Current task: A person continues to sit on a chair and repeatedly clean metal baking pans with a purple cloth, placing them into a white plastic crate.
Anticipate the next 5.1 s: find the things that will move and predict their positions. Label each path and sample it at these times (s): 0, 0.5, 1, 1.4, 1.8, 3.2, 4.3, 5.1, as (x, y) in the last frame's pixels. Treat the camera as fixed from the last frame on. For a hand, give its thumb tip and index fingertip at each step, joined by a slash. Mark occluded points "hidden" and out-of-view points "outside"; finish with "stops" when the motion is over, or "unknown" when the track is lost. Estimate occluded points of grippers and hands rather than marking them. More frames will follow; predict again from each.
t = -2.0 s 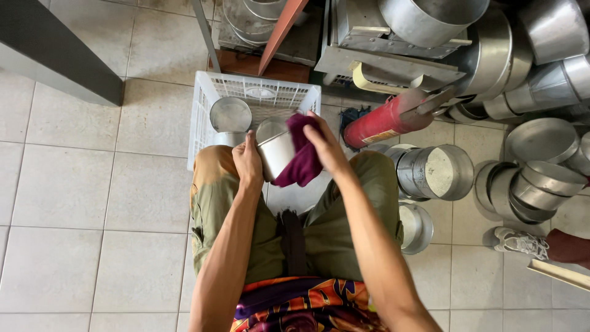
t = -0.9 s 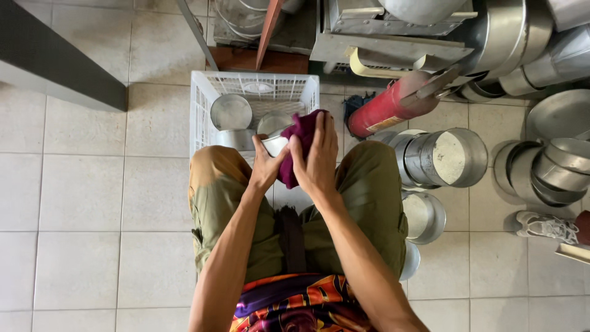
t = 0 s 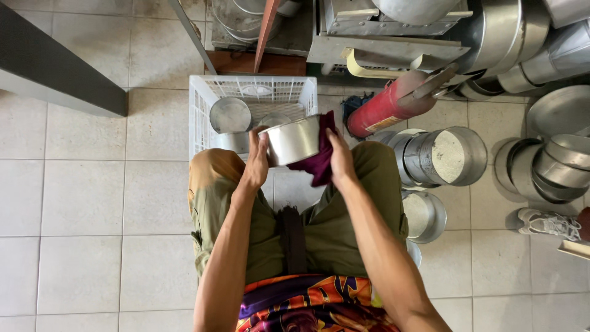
round metal baking pan: (292, 141) (285, 143) (287, 156) (276, 162) (274, 166) (294, 149) (286, 144) (269, 130)
purple cloth: (322, 152) (312, 145) (318, 154) (296, 152) (290, 153) (309, 157) (322, 150) (299, 149)
left hand: (263, 136)/(269, 132) (296, 149)/(272, 161) (249, 135)/(253, 155) (255, 140)/(255, 167) (253, 140)/(255, 164) (298, 149)/(279, 130) (257, 148)/(270, 129) (247, 155)/(241, 126)
right hand: (324, 132)/(328, 128) (311, 143)/(309, 132) (311, 135)/(315, 127) (296, 148)/(297, 124) (282, 164)/(277, 139) (299, 151)/(314, 155) (315, 114)/(321, 114) (300, 157)/(314, 127)

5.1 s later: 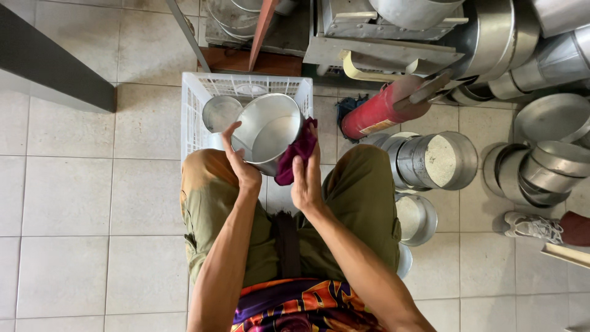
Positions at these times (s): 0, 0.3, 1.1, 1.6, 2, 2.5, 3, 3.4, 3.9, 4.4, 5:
round metal baking pan: (267, 132) (293, 173) (296, 128) (284, 131) (289, 141) (295, 144) (294, 145) (305, 147) (299, 150) (303, 137) (298, 144)
purple cloth: (298, 152) (327, 140) (309, 174) (351, 125) (289, 148) (280, 141) (277, 174) (286, 149) (286, 180) (307, 154) (287, 173)
left hand: (245, 157)/(239, 126) (264, 170)/(291, 133) (260, 144)/(253, 124) (268, 139)/(253, 112) (275, 149)/(265, 117) (268, 154)/(265, 124) (269, 150)/(271, 121) (276, 155)/(278, 126) (277, 143)/(278, 125) (302, 161)/(291, 128) (278, 147)/(274, 125)
right hand: (300, 160)/(313, 131) (331, 136)/(315, 140) (337, 140)/(323, 136) (377, 134)/(376, 106) (291, 169)/(285, 140) (272, 138)/(274, 124) (273, 173)/(275, 174) (288, 133)/(283, 131) (273, 172)/(273, 172) (328, 122)/(293, 128) (277, 160)/(284, 177)

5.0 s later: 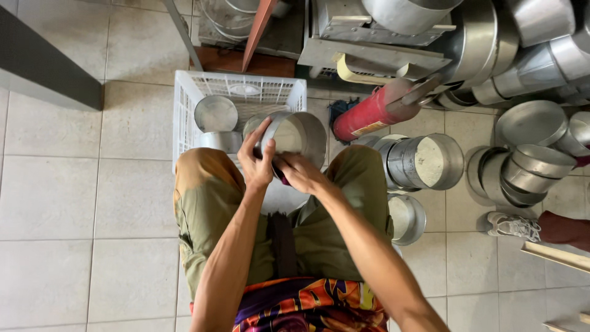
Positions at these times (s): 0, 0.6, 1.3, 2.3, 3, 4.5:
round metal baking pan: (293, 143) (299, 136) (296, 142) (294, 141) (302, 187) (278, 128)
purple cloth: (282, 172) (294, 150) (271, 158) (282, 181) (288, 162) (311, 124)
left hand: (273, 146)/(269, 124) (279, 138)/(260, 119) (263, 144)/(257, 121) (280, 150)/(270, 124) (280, 150)/(287, 165) (241, 128)/(247, 117)
right hand: (272, 159)/(279, 176) (284, 174)/(287, 174) (266, 143)/(257, 142) (272, 163)/(261, 167) (298, 178)/(293, 177) (327, 118)/(325, 115)

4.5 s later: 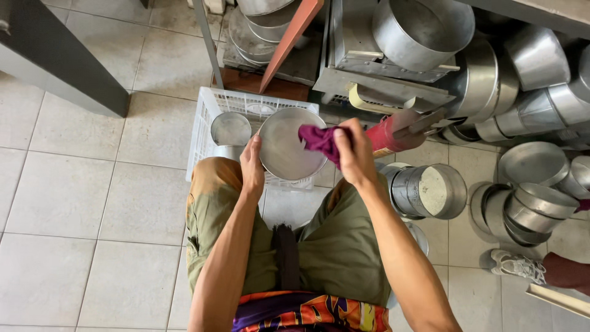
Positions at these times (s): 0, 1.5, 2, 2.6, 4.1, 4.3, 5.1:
round metal baking pan: (292, 144) (286, 133) (304, 150) (285, 158) (472, 281) (425, 312) (409, 246)
purple cloth: (324, 142) (317, 154) (325, 178) (333, 154) (460, 310) (405, 321) (408, 271)
left hand: (259, 140)/(264, 131) (287, 149)/(267, 126) (270, 149)/(277, 139) (245, 142)/(262, 161) (441, 216)/(438, 217) (437, 237)/(434, 241) (413, 251)/(408, 247)
right hand: (339, 137)/(337, 135) (332, 160)/(329, 146) (325, 156)/(323, 168) (352, 154)/(345, 147) (448, 299)/(458, 298) (399, 316)/(405, 314) (388, 262)/(397, 251)

